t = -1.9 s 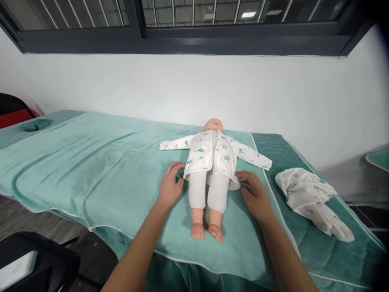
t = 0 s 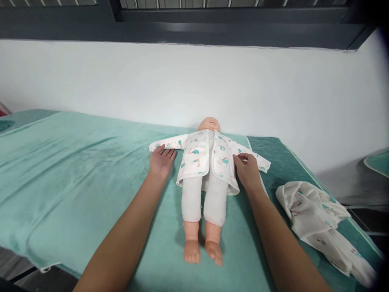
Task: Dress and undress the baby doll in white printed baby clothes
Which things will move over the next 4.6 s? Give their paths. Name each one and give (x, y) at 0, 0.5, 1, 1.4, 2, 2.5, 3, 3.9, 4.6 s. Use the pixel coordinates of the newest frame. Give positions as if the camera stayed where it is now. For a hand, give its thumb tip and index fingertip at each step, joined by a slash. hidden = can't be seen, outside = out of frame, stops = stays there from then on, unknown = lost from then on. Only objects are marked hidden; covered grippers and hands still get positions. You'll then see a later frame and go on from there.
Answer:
white printed baby pants: (320, 223) (320, 223) (320, 223) (320, 223) (320, 223) (320, 223) (320, 223) (313, 218) (320, 255)
left hand: (166, 147)/(164, 145) (154, 147)/(143, 145) (194, 154)/(197, 149) (206, 182)/(209, 164) (174, 147)/(174, 148) (154, 163)/(149, 160) (155, 166)/(150, 160) (171, 174)/(179, 171) (178, 180)/(182, 180)
right hand: (234, 155)/(239, 155) (228, 157)/(227, 148) (212, 170)/(214, 149) (209, 177)/(215, 164) (231, 156)/(232, 159) (266, 179)/(272, 178) (270, 180)/(272, 179) (329, 212)/(339, 217) (260, 223)/(246, 219)

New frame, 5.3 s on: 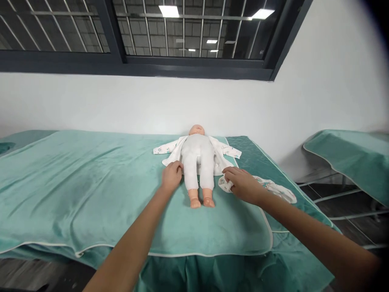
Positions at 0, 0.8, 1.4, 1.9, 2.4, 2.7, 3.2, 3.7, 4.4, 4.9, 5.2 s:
white printed baby pants: (261, 186) (199, 215) (205, 189) (211, 198) (208, 193) (199, 187) (202, 210) (205, 218) (206, 203) (207, 195) (209, 185)
left hand: (179, 170)/(184, 169) (182, 97)/(177, 123) (203, 107)/(187, 128) (207, 156)/(211, 152) (210, 188)/(216, 175) (204, 161)/(210, 154) (213, 180)/(211, 182) (217, 197)/(211, 195) (213, 185)/(215, 175) (213, 173)/(211, 163) (207, 163)/(209, 157)
right hand: (236, 186)/(228, 184) (247, 122)/(236, 122) (221, 166)/(213, 162) (213, 164)/(203, 167) (220, 144)/(206, 148) (212, 176)/(202, 176) (220, 182)/(212, 178) (216, 197)/(214, 192) (228, 180)/(222, 176) (223, 166)/(220, 162) (222, 161)/(219, 156)

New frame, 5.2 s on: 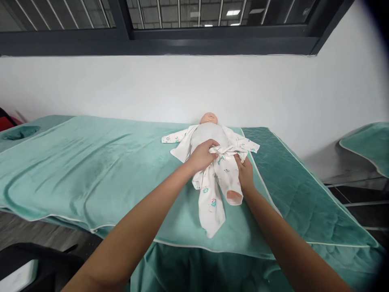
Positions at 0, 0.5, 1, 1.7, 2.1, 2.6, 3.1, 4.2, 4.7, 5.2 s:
white printed baby pants: (218, 178) (214, 173) (211, 169) (213, 172) (213, 169) (212, 170) (211, 166) (216, 173) (219, 190) (212, 197)
left hand: (218, 155)/(221, 148) (211, 152)/(211, 145) (202, 148)/(202, 145) (196, 143)/(197, 145) (208, 154)/(206, 146) (200, 146)/(201, 144) (202, 148)/(203, 144) (209, 157)/(211, 159) (208, 184)/(207, 179) (196, 198)/(197, 201)
right hand: (235, 153)/(232, 148) (228, 156)/(230, 151) (203, 149)/(208, 149) (207, 163)/(206, 160) (212, 142)/(207, 141) (204, 159)/(200, 157) (208, 148)/(202, 147) (210, 158)/(209, 156) (208, 171)/(207, 167) (206, 178)/(209, 174)

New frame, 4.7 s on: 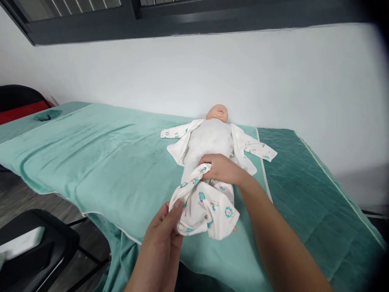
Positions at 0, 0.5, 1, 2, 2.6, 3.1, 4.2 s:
white printed baby pants: (204, 205) (198, 209) (200, 204) (204, 179) (198, 177) (201, 178) (203, 176)
left hand: (185, 198)/(190, 190) (175, 208)/(180, 209) (181, 197)/(192, 203) (189, 148)/(187, 152) (172, 138)/(182, 145) (187, 158)/(187, 148) (188, 152)/(190, 150)
right hand: (199, 178)/(199, 172) (195, 184)/(201, 180) (196, 180)/(200, 178) (200, 159)/(204, 161) (209, 154)/(207, 155) (217, 145)/(219, 145) (226, 141)/(226, 141)

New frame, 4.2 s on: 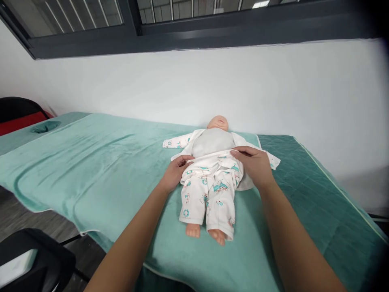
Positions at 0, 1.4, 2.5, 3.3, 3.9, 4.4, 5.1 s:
left hand: (194, 163)/(194, 160) (211, 162)/(208, 159) (200, 145)/(199, 147) (192, 156)/(194, 153) (191, 155)/(188, 151) (192, 153)/(196, 154) (196, 152)/(200, 144)
right hand: (232, 152)/(231, 151) (228, 171)/(233, 174) (232, 146)/(235, 152) (231, 161)/(234, 162) (231, 163)/(236, 162) (233, 164)/(234, 165) (232, 159)/(229, 152)

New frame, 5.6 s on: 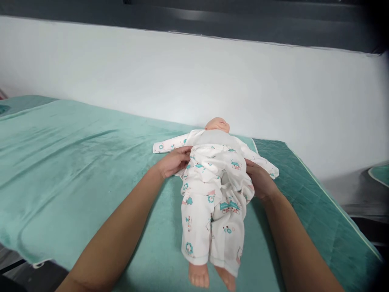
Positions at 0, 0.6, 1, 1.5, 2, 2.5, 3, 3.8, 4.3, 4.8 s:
white printed baby pants: (216, 199) (214, 199) (212, 199) (213, 199) (212, 200) (212, 201) (211, 201) (211, 195) stops
left hand: (194, 162)/(200, 150) (192, 155)/(198, 154) (192, 157)/(194, 151) (191, 155)/(194, 149) (189, 149)/(190, 144) (198, 151)/(201, 149) (202, 151)/(199, 151) (207, 139)/(204, 141) (201, 132)/(199, 134) (203, 136)/(207, 136)
right hand: (236, 169)/(230, 160) (235, 166)/(236, 162) (240, 158)/(237, 160) (238, 158)/(234, 153) (238, 157)/(234, 153) (236, 160)/(233, 158) (233, 159)/(234, 158) (233, 147)/(231, 149) (232, 141)/(232, 148) unknown

